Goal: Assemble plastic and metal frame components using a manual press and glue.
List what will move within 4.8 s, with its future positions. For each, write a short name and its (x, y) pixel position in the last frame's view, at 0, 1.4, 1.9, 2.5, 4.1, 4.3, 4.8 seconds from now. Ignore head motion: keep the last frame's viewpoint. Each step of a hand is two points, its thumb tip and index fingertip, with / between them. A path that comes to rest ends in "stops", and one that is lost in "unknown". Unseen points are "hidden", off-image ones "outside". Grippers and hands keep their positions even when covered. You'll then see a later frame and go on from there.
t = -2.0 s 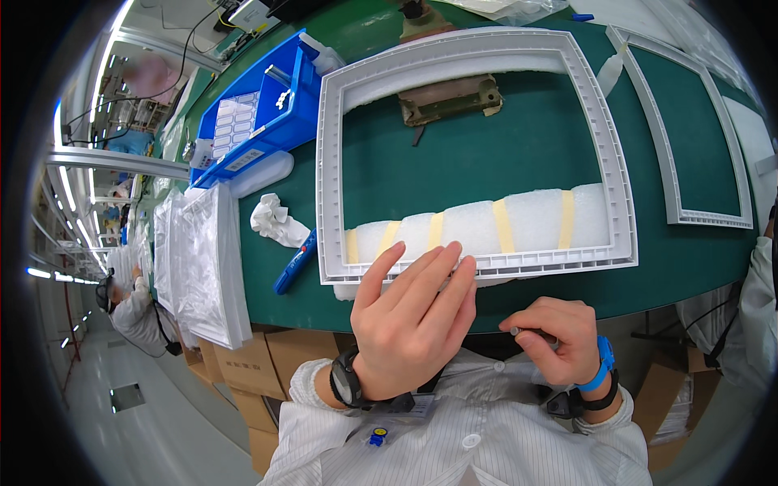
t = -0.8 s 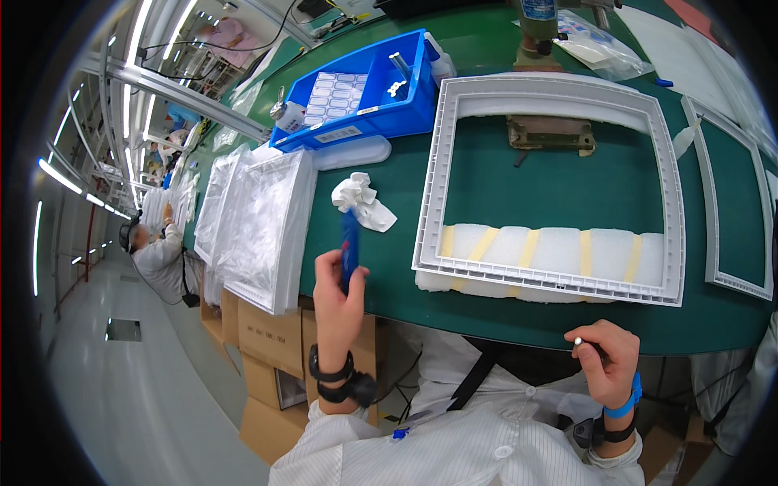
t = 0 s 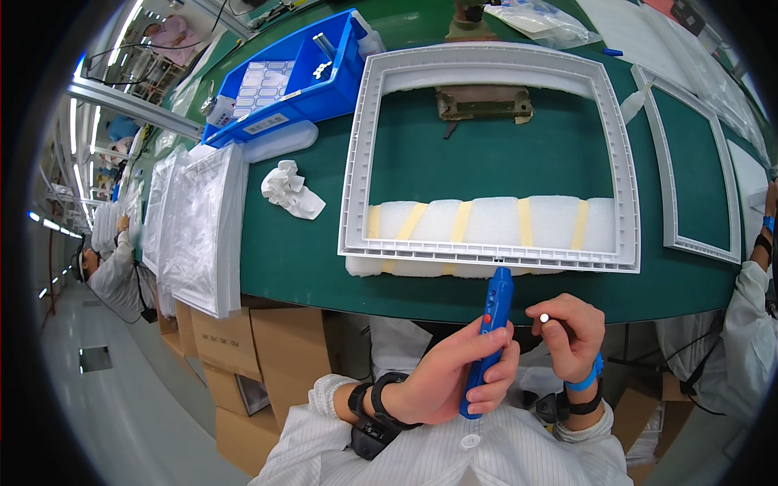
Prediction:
blue pen-shaped tester: (489, 340) (290, 251) stops
thin rod of stacked magnets: (545, 318) (499, 319) (479, 323) (480, 326) (473, 345) (474, 340) (476, 347)
left hand: (490, 324)/(513, 341) (354, 295)/(361, 273) (467, 326)/(485, 305) (469, 326)/(481, 306) (463, 333)/(479, 318) (459, 329)/(477, 316) (455, 344)/(467, 334)
right hand: (543, 320)/(531, 309) (506, 325)/(497, 313) (484, 333)/(480, 321) (487, 332)/(484, 326) (478, 348)/(478, 339) (478, 345)/(476, 334) (483, 355)/(475, 348)

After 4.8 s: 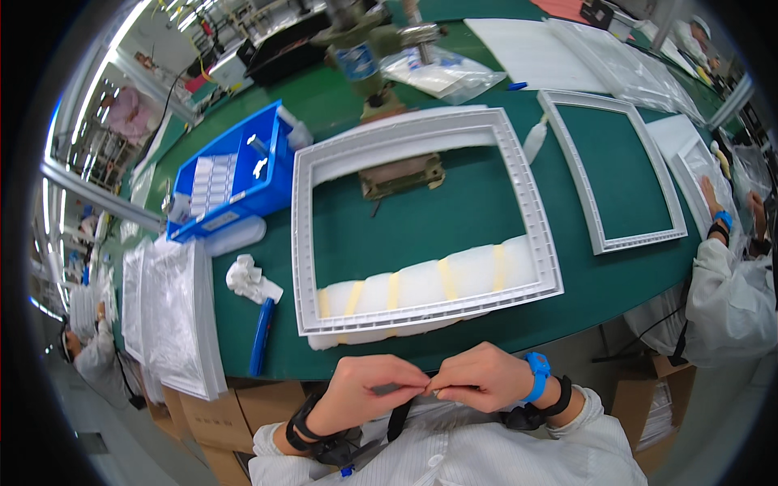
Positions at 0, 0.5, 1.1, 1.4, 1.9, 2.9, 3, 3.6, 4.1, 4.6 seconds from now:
thin rod of stacked magnets: (434, 391) (594, 262) (582, 260) (575, 259) (576, 252) (567, 233) hidden hidden hidden hidden
left hand: (416, 392)/(423, 382) (512, 216)/(520, 208) (514, 186)/(520, 183) (515, 190)/(524, 189) (505, 192)/(532, 189) (538, 163)/(531, 180) (494, 127)/(493, 141) (369, 211)/(360, 205) (385, 203)/(384, 201) (349, 156)/(349, 154)
right hand: (442, 397)/(433, 392) (583, 266)/(575, 254) unknown

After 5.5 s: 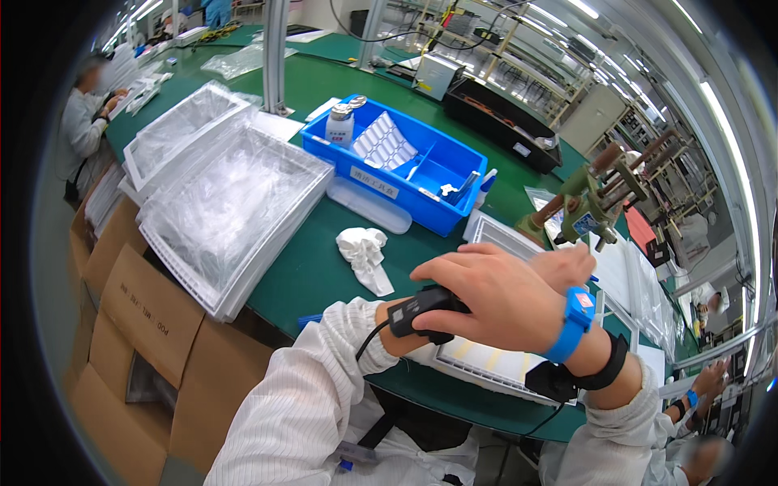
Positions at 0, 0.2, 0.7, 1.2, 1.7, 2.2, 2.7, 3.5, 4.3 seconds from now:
press lever wrapped in white cloth: (621, 179) (621, 179) (621, 179) (612, 175) (639, 189) (644, 207) (645, 206) (645, 238) (624, 270)
left hand: (560, 285)/(567, 276) (555, 237)/(564, 231) (531, 249)/(532, 242) (526, 258)/(528, 254) (534, 251)/(532, 245) (530, 250)/(527, 244) stops
right hand: (422, 317)/(419, 283) (610, 210)/(596, 193) (656, 144)/(650, 143) (608, 132)/(606, 138) (650, 147)/(642, 135) (662, 161)/(653, 149) (663, 162)/(653, 150) (670, 200)/(663, 182) (651, 259)/(652, 244)

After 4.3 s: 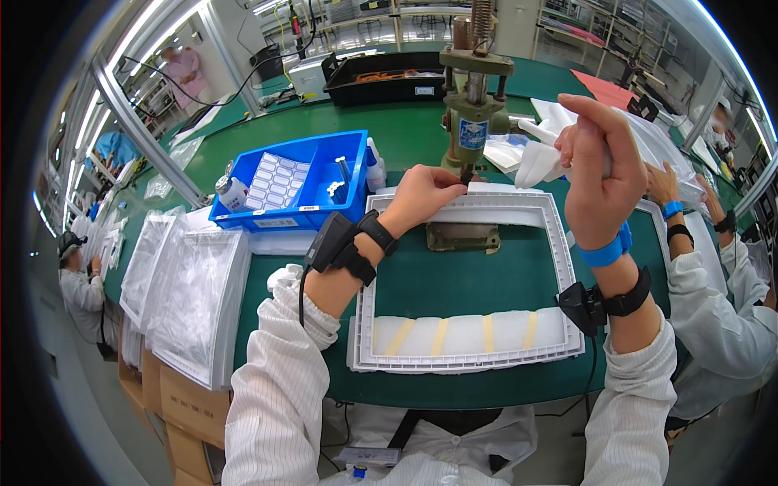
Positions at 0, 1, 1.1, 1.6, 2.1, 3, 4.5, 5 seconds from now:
white rectangular plastic frame: (466, 278) (462, 279) (462, 279) (462, 279) (462, 279) (462, 279) (450, 277) (467, 283)
press lever wrapped in white cloth: (543, 160) (540, 189) (540, 190) (535, 199) (537, 199) (539, 194) (513, 44) (513, 44)
small black metal piece: (464, 183) (465, 187) (465, 187) (465, 188) (467, 187) (468, 190) (461, 175) (440, 197)
left hand: (463, 189)/(457, 183) (464, 193)/(457, 187) (464, 193)/(456, 187) (464, 195)/(456, 187) (466, 194)/(459, 187) (467, 195)/(461, 189) (460, 181)/(455, 176) (435, 203)/(432, 196)
right hand: (583, 121)/(564, 98) (546, 226)/(525, 221) (544, 231)/(525, 225) (529, 250)/(510, 250) (526, 252)/(512, 254) (533, 250)/(518, 249) (556, 209)/(544, 191) (489, 366)/(489, 341)

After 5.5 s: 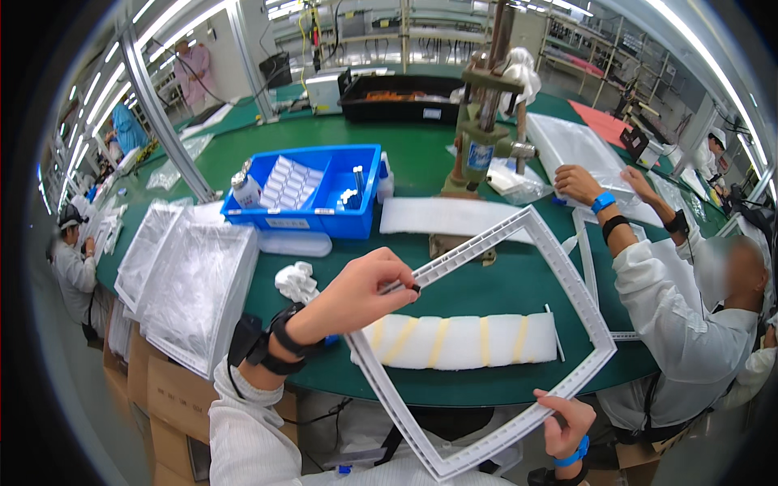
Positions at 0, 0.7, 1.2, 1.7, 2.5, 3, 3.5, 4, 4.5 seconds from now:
white rectangular plastic frame: (484, 340) (498, 347) (477, 349) (456, 305) (467, 294) (464, 294) (460, 290) (462, 294) (463, 297)
press lever wrapped in white cloth: (520, 79) (520, 79) (520, 79) (520, 79) (520, 79) (520, 79) (523, 85) (534, 102) (548, 129)
small black metal piece: (416, 288) (408, 351) (391, 364) (369, 342) (381, 309) (451, 205) (464, 206) stops
left hand: (411, 299)/(412, 291) (403, 359)/(408, 348) (386, 376)/(393, 364) (365, 352)/(366, 344) (384, 316)/(382, 307) (450, 210)/(446, 205) (458, 210)/(455, 207) stops
right hand: (545, 416)/(543, 401) (566, 417)/(561, 407) (578, 386)/(568, 389) (538, 286)/(538, 293) (546, 266)/(546, 264) (505, 49)/(526, 45) (512, 48)/(512, 47) (539, 37)/(539, 49) (559, 64)/(557, 75)

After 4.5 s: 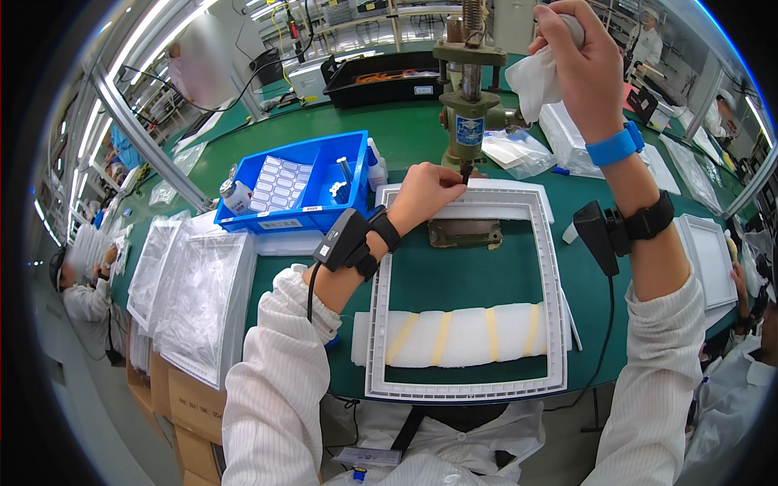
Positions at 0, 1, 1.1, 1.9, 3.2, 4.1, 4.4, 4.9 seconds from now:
press lever wrapped in white cloth: (536, 83) (545, 116) (543, 117) (538, 168) (530, 188) (531, 185) stops
left hand: (464, 188)/(457, 180) (462, 189)/(457, 182) (462, 189)/(457, 182) (464, 187)/(456, 181) (464, 188)/(458, 181) (441, 80)/(443, 72) stops
right hand: (548, 13)/(549, 26) (560, 54)/(557, 51) (558, 60)/(556, 55) (556, 190)/(556, 192) (525, 252)/(532, 256) (526, 251)/(534, 254) (528, 246)/(537, 250) (531, 248)/(540, 251)

